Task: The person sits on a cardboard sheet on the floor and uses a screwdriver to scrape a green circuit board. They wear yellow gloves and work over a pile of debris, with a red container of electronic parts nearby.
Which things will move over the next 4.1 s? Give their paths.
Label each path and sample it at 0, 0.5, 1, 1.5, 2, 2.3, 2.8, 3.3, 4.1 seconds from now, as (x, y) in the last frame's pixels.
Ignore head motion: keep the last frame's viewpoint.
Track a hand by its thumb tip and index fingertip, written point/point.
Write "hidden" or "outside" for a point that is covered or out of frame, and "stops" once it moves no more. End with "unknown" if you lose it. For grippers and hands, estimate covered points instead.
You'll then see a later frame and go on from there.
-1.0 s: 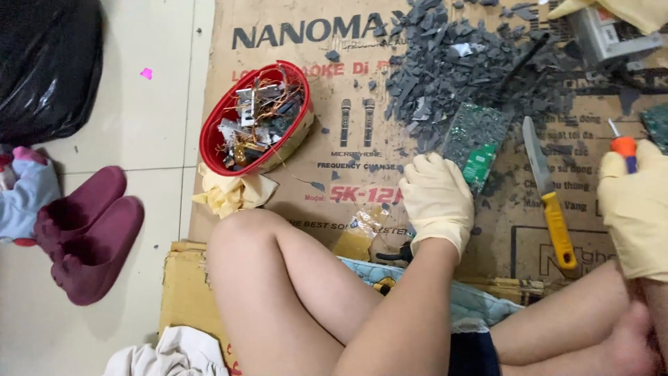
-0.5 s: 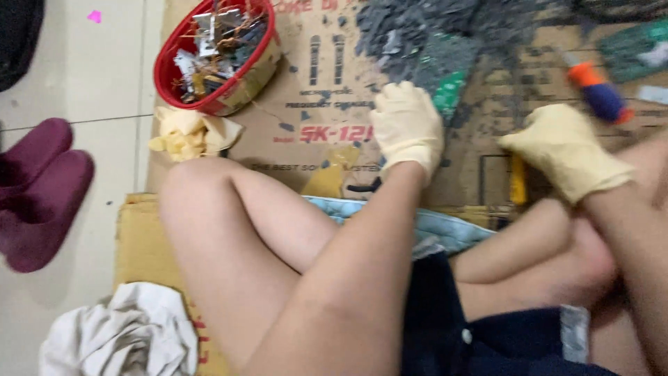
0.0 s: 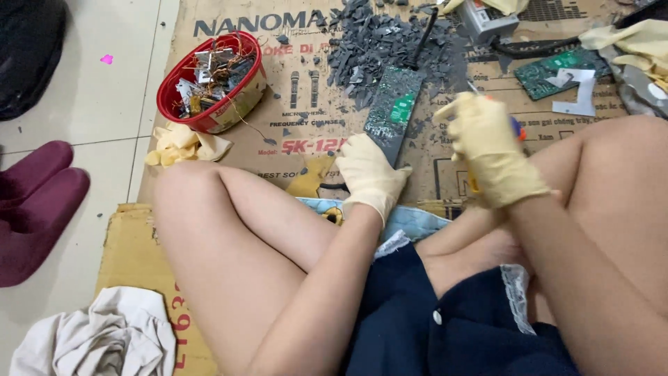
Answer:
knife with yellow handle: (470, 144) (427, 147) (413, 150) (418, 149) (418, 145) (422, 140) (404, 157) (392, 136) (393, 126)
green circuit board in gray potting with cable: (392, 120) (362, 132) (359, 135) (363, 135) (363, 138) (365, 136) (366, 138) (371, 130) (373, 124)
left hand: (410, 170)/(366, 144) (340, 179)/(323, 134) (324, 183)/(314, 135) (323, 186)/(309, 142) (324, 176)/(313, 151) (333, 190)/(313, 153) (394, 149)/(348, 117) (389, 146)/(351, 122) (394, 131)/(354, 114)
right hand: (462, 94)/(446, 111) (415, 127)/(421, 134) (403, 143)/(409, 161) (404, 145)/(412, 155) (402, 140)/(416, 148) (402, 132)/(419, 145) (397, 147)/(397, 163) (393, 133)/(404, 126) (392, 127)/(403, 111)

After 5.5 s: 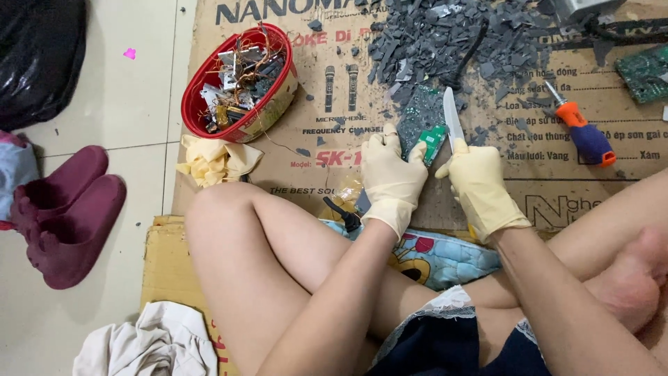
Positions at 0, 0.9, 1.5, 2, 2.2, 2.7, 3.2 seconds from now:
knife with yellow handle: (459, 155) (442, 162) (443, 160) (485, 161) (494, 157) (489, 152) (485, 151)
green circuit board in gray potting with cable: (416, 138) (411, 138) (410, 134) (410, 140) (409, 126) (414, 112) (410, 107)
left hand: (427, 148)/(391, 127) (423, 146)/(388, 133) (399, 136)/(388, 134) (429, 143)/(386, 129) (435, 132)/(385, 107) (432, 130)/(410, 113) (415, 121)/(410, 123)
right hand: (462, 143)/(442, 170) (448, 139)/(426, 167) (443, 133)/(428, 169) (507, 133)/(467, 159) (497, 140)/(473, 153) (492, 140)/(466, 147) (468, 143)/(461, 151)

